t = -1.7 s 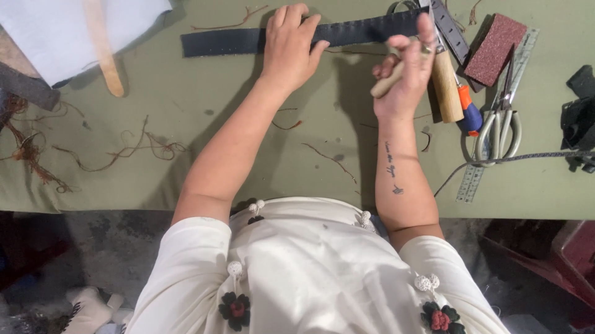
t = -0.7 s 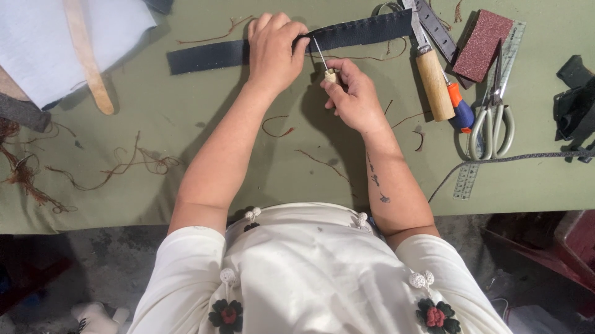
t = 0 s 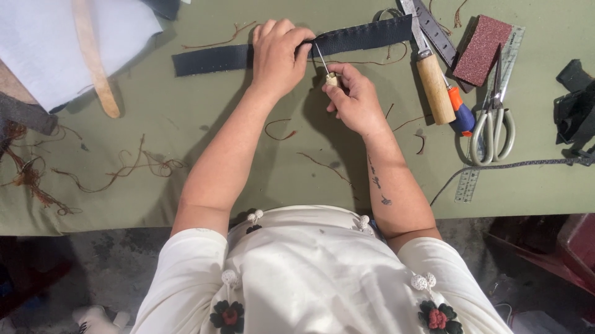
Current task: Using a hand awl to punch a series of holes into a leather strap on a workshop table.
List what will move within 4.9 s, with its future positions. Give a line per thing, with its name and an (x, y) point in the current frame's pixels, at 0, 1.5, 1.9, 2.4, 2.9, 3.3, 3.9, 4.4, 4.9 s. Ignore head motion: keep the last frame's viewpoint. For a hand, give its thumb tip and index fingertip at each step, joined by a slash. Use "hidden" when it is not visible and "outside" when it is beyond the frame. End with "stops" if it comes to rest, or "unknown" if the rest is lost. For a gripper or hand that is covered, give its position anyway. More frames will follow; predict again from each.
black leather strap with white backing: (312, 45) (321, 53) (319, 39) (308, 30) (330, 58) (335, 55) (330, 50) (314, 68) (318, 64)
wooden-handled hand awl: (331, 79) (323, 76) (353, 61) (354, 63) (355, 63) (356, 61) (339, 64) (327, 74) (331, 70)
long brown stitching thread: (381, 63) (381, 63) (320, 36) (267, 11) (183, 31) (206, 54) (206, 54) (180, 56) (183, 60)
left hand: (309, 44)/(312, 41) (313, 49)/(317, 53) (298, 47)/(300, 41) (173, 22)/outside (7, 17)/outside (77, 84)/(52, 64) (329, 46)/(333, 35) (302, 30)/(310, 33) (293, 25)/(299, 23)
right hand: (331, 87)/(325, 71) (321, 85)/(321, 62) (348, 64)/(352, 43) (346, 67)/(352, 49) (349, 67)/(355, 50) (351, 65)/(352, 47) (337, 68)/(338, 46) (323, 79)/(322, 58) (328, 74)/(328, 53)

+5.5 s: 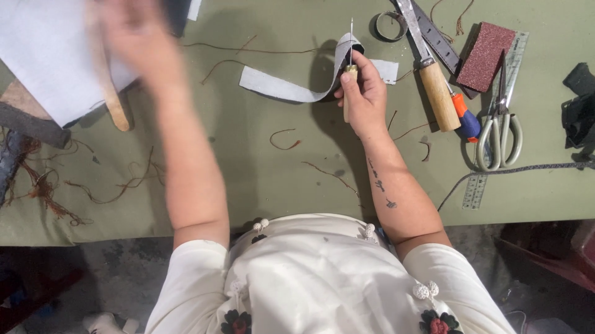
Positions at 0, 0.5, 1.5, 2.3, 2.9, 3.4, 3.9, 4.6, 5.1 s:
black leather strap with white backing: (338, 63) (340, 50) (327, 62) stops
wooden-handled hand awl: (351, 71) (342, 76) (336, 80) stops
left hand: outside (325, 79)/(333, 51) (324, 65)/(323, 61) stops
right hand: (346, 74)/(351, 53) (340, 80)/(341, 61) (331, 86)/(332, 65) stops

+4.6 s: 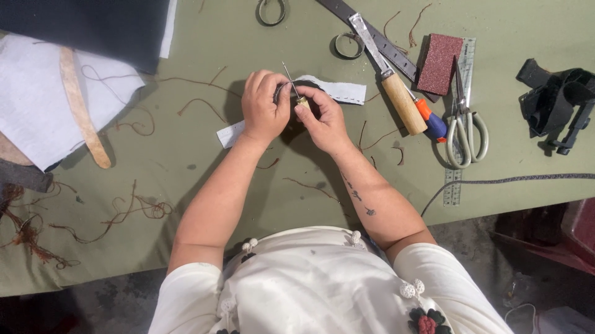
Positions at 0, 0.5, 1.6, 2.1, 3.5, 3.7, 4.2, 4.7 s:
black leather strap with white backing: (292, 82) (291, 83) (283, 83) (278, 87) (263, 74) stops
wooden-handled hand awl: (302, 101) (303, 103) (299, 107) (300, 111) (299, 116) stops
long brown stitching thread: (177, 79) (177, 79) (169, 80) (167, 81) (168, 89) stops
left hand: (288, 84)/(286, 85) (289, 84)/(287, 85) (275, 78)/(277, 84) (274, 80)/(274, 86) (259, 69)/(262, 72) (263, 71)/(268, 71) (265, 72)/(269, 74) (259, 69)/(263, 70)
right hand: (298, 105)/(296, 89) (298, 106)/(297, 90) (297, 114)/(291, 88) (297, 118)/(291, 93) (294, 120)/(286, 104) (293, 121)/(286, 104) (292, 119)/(287, 99) (293, 118)/(288, 96)

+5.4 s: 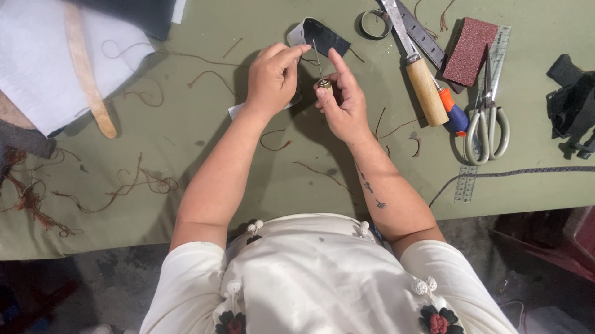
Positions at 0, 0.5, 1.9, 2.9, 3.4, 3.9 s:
black leather strap with white backing: (297, 39) (300, 42) (222, 41) (256, 22) (306, 53) (293, 55)
wooden-handled hand awl: (324, 85) (329, 83) (442, 90) (399, 82) (349, 92) (402, 83)
long brown stitching thread: (200, 58) (205, 55) (326, 33) (317, 74) (319, 114) (347, 62)
left hand: (292, 56)/(309, 47) (297, 61)/(311, 55) (204, 11)/outside (246, 24)/(245, 2) (272, 44)/(281, 41) (280, 65)/(291, 57)
right hand: (320, 87)/(331, 52) (325, 85)/(331, 56) (461, 71)/(475, 46) (378, 72)/(399, 44) (346, 81)/(336, 33) (415, 50)/(439, 27)

